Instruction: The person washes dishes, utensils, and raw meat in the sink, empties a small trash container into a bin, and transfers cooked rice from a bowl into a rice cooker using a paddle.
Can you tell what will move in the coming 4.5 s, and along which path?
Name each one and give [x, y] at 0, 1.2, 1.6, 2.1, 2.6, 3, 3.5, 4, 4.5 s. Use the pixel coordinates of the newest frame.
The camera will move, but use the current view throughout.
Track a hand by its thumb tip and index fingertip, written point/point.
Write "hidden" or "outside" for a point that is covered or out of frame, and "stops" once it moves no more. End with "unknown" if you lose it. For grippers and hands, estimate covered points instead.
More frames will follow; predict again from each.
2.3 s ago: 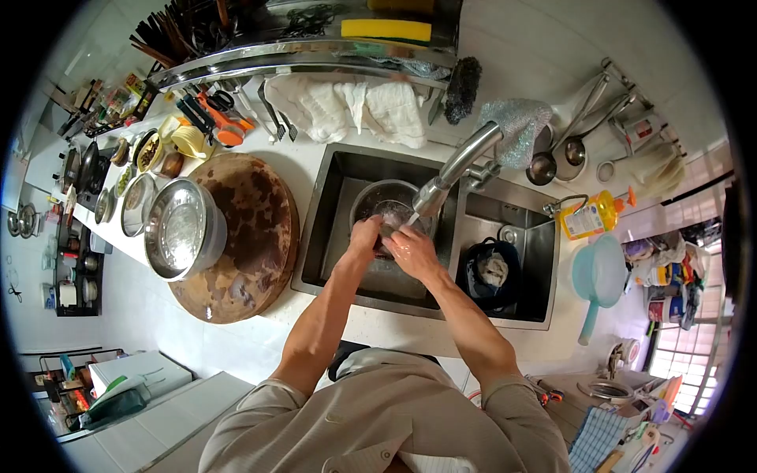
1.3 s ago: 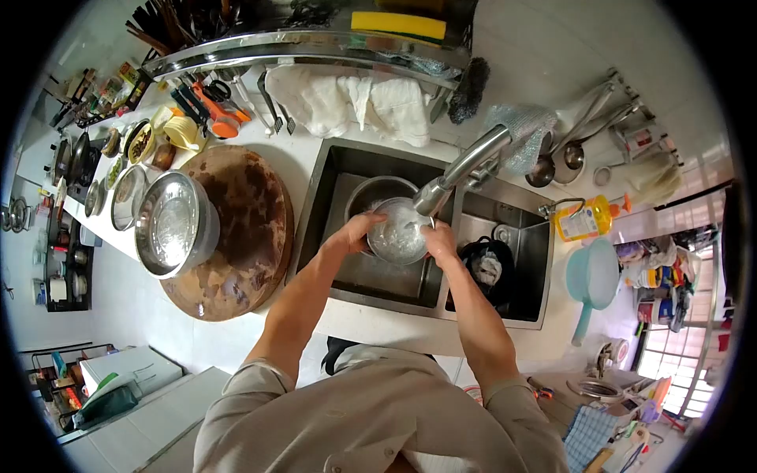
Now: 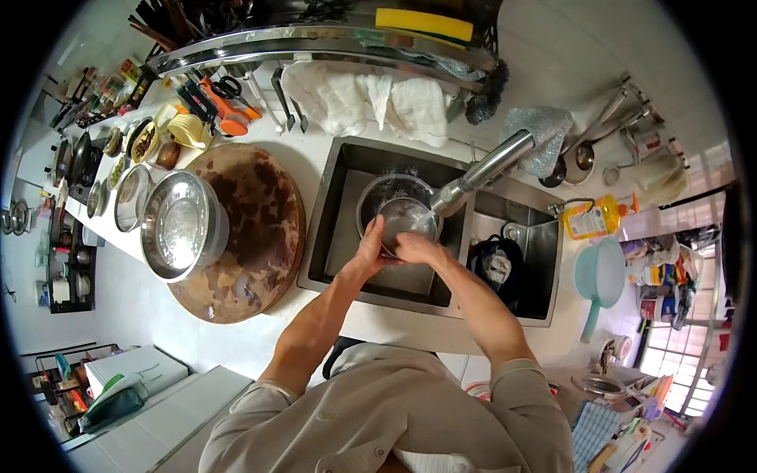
left hand: [379, 214]/[387, 216] [393, 204]/[381, 204] [396, 225]/[385, 216] [392, 222]/[387, 223] [386, 217]/[394, 220] [381, 218]/[392, 220] [393, 235]/[396, 239] [397, 241]/[399, 242] [388, 233]/[388, 205]
right hand: [397, 242]/[395, 233] [422, 246]/[419, 248] [411, 253]/[414, 258] [392, 230]/[393, 226] [409, 251]/[409, 245] [407, 251]/[408, 236] [418, 239]/[421, 241] [429, 242]/[432, 241] [425, 234]/[422, 234]

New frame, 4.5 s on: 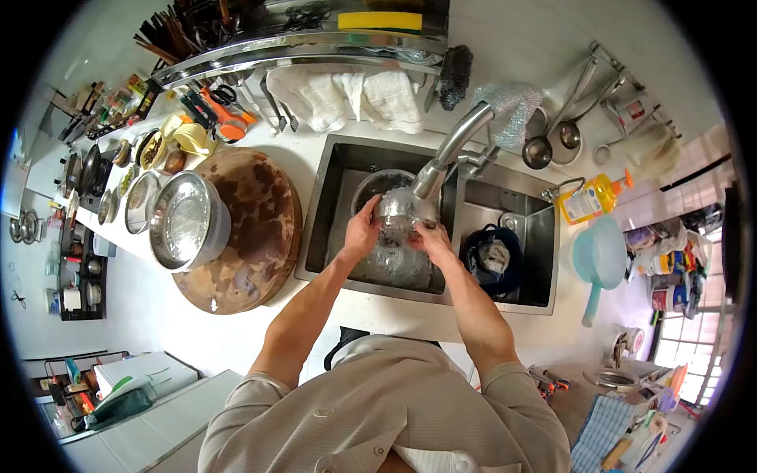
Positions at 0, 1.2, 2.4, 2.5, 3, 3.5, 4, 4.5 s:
small steel bowl: [402, 214] [286, 183] [178, 217] stops
white and blue dishcloth: [494, 255] [494, 255] [494, 255] [494, 255] [486, 255] [489, 249] [505, 249] [537, 284]
left hand: [378, 222]/[377, 196] [264, 220]/[257, 209] [363, 247]/[363, 241] [376, 257]/[375, 252] [395, 274]/[393, 270] [403, 280]/[401, 276] [475, 296]/[471, 279] [467, 252]/[460, 236]
right hand: [416, 223]/[414, 224] [306, 187]/[308, 187] [409, 249]/[411, 241] [452, 256]/[454, 249] [484, 265]/[490, 247] [481, 259]/[499, 244] [509, 253]/[514, 243] [531, 292]/[536, 283]

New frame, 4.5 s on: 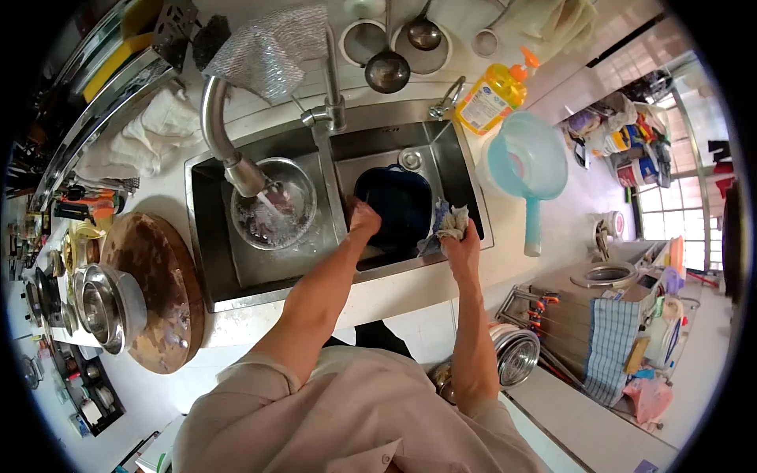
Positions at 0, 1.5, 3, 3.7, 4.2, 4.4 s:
dark blue plastic basin: [394, 206] [252, 222] [236, 237] [263, 238] [233, 224] [248, 214]
white and blue dishcloth: [447, 226] [299, 250] hidden [260, 283] stops
left hand: [368, 211]/[355, 198] [253, 252]/[256, 238] [222, 256]/[227, 261] [248, 261]/[252, 267] [199, 241]/[193, 241] [219, 239]/[222, 232]
right hand: [445, 237]/[449, 223] [313, 252]/[313, 229] [281, 251]/[284, 244] [313, 229]/[317, 223] [280, 224]/[284, 224] [289, 212]/[297, 206]

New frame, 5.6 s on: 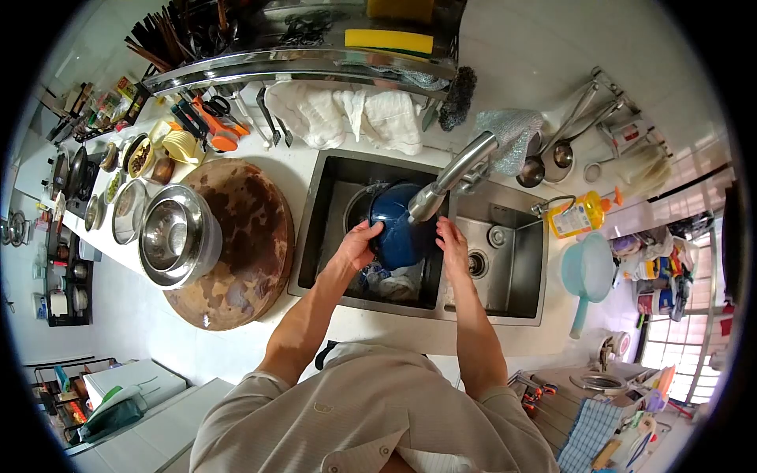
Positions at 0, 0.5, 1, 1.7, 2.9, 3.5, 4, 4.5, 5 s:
dark blue plastic basin: [403, 225] [406, 243] [394, 240] [373, 241] [371, 280] [337, 286] [204, 350] outside outside
left hand: [382, 222]/[387, 217] [374, 219]/[384, 223] [349, 214]/[367, 220] [324, 230]/[343, 228] [304, 305]/[299, 299] [285, 352]/[273, 340] [219, 409]/[207, 397] outside outside
right hand: [446, 223]/[441, 218] [445, 233]/[448, 225] [440, 228]/[439, 226] [421, 240]/[417, 232] [414, 295]/[421, 276] [389, 310]/[393, 286] [244, 368]/[237, 349] [264, 432]/[244, 422] [278, 414]/[270, 410]

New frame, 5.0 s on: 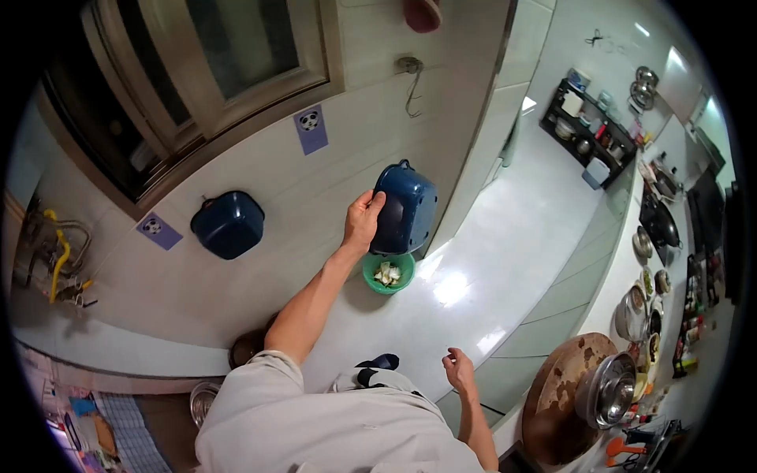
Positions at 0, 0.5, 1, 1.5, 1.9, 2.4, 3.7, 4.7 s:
dark blue plastic basin: [402, 209] [436, 145] [412, 146] [416, 141] [411, 141] [407, 138] [400, 140] [417, 133]
left hand: [382, 193]/[389, 196] [414, 127]/[419, 134] [382, 137]/[388, 141] [391, 141]/[394, 139] [386, 141]/[390, 139] [382, 140]/[383, 138] [373, 137]/[375, 136] [384, 137]/[387, 136]
right hand: [448, 358]/[453, 348] [458, 376]/[463, 371] [456, 364]/[460, 359] [449, 373]/[454, 369] [446, 377]/[452, 374] [446, 381]/[450, 378] [459, 201]/[461, 189] [433, 142]/[443, 118]

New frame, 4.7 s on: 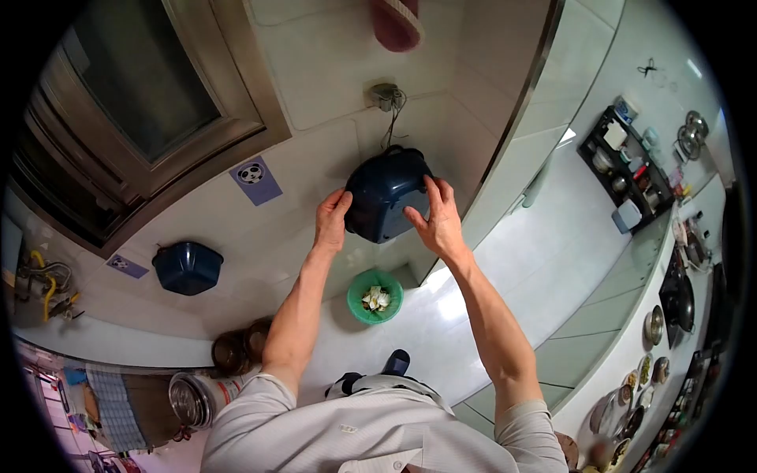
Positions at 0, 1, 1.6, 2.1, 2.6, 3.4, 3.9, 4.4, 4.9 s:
dark blue plastic basin: [387, 195] [389, 196] [386, 189] [393, 201] [408, 189] [389, 182] [397, 175] stops
left hand: [348, 193]/[356, 188] [355, 201]/[362, 196] [347, 193]/[351, 189] [355, 202]/[361, 200] [372, 190]/[379, 189] [355, 192]/[347, 184] [471, 343]/[473, 337] [414, 470]/[420, 469] outside
right hand: [408, 210]/[430, 175] [420, 210]/[433, 179] [415, 210]/[430, 177] [424, 203]/[442, 170] [440, 194]/[459, 164] [437, 254]/[448, 233] [465, 376]/[481, 367] outside outside

